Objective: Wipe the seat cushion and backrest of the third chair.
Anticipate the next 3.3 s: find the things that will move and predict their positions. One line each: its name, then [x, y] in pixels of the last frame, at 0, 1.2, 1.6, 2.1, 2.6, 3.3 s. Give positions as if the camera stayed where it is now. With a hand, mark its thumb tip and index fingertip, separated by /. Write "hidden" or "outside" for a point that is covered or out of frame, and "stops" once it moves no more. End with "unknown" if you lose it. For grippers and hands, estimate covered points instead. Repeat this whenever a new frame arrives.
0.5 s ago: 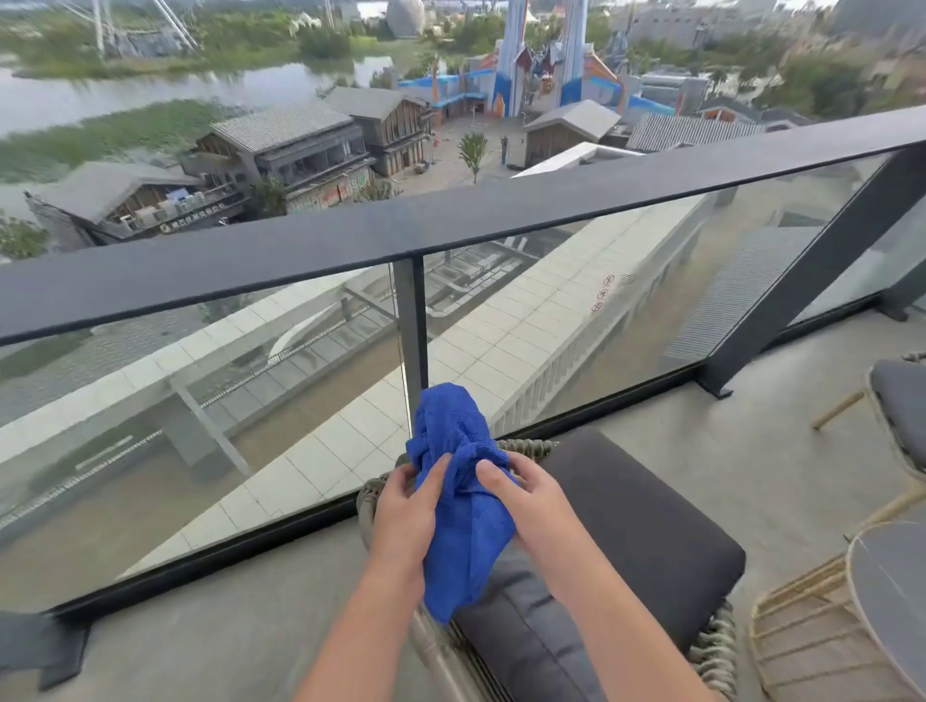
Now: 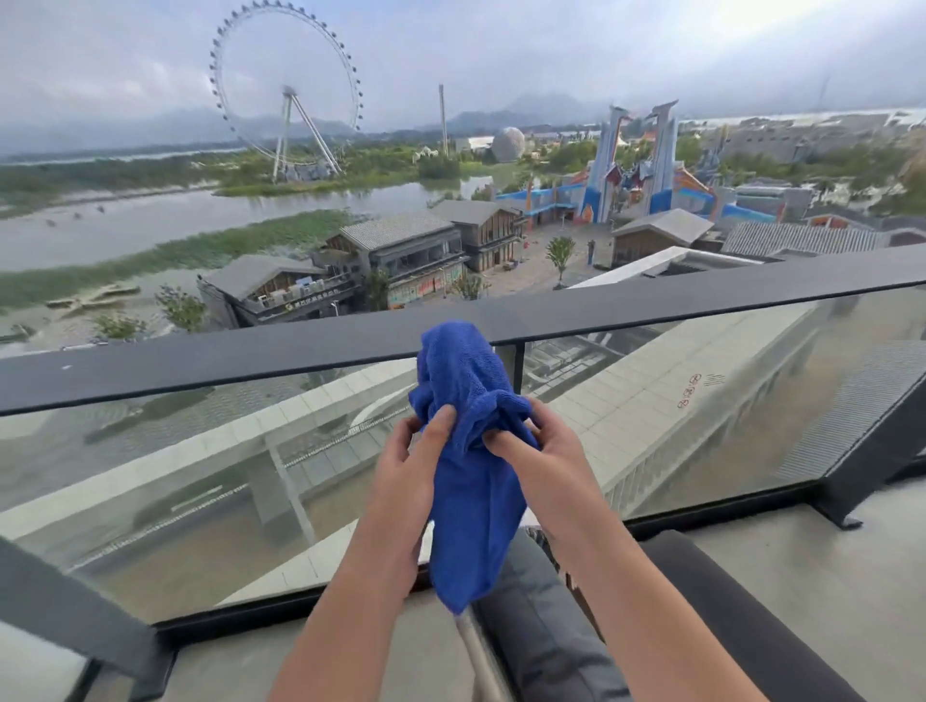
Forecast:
blue cloth: [469, 452] [178, 320] [196, 343] [219, 343] [225, 344] [221, 332]
left hand: [456, 411]/[459, 413] [179, 312]/[157, 311] [164, 327]/[157, 355] [198, 331]/[205, 308] [212, 334]/[207, 313] [213, 340]/[190, 325]
right hand: [489, 440]/[482, 416] [189, 303]/[191, 304] [223, 340]/[233, 335] [243, 330]/[230, 316] [245, 329]/[235, 314] [215, 342]/[231, 323]

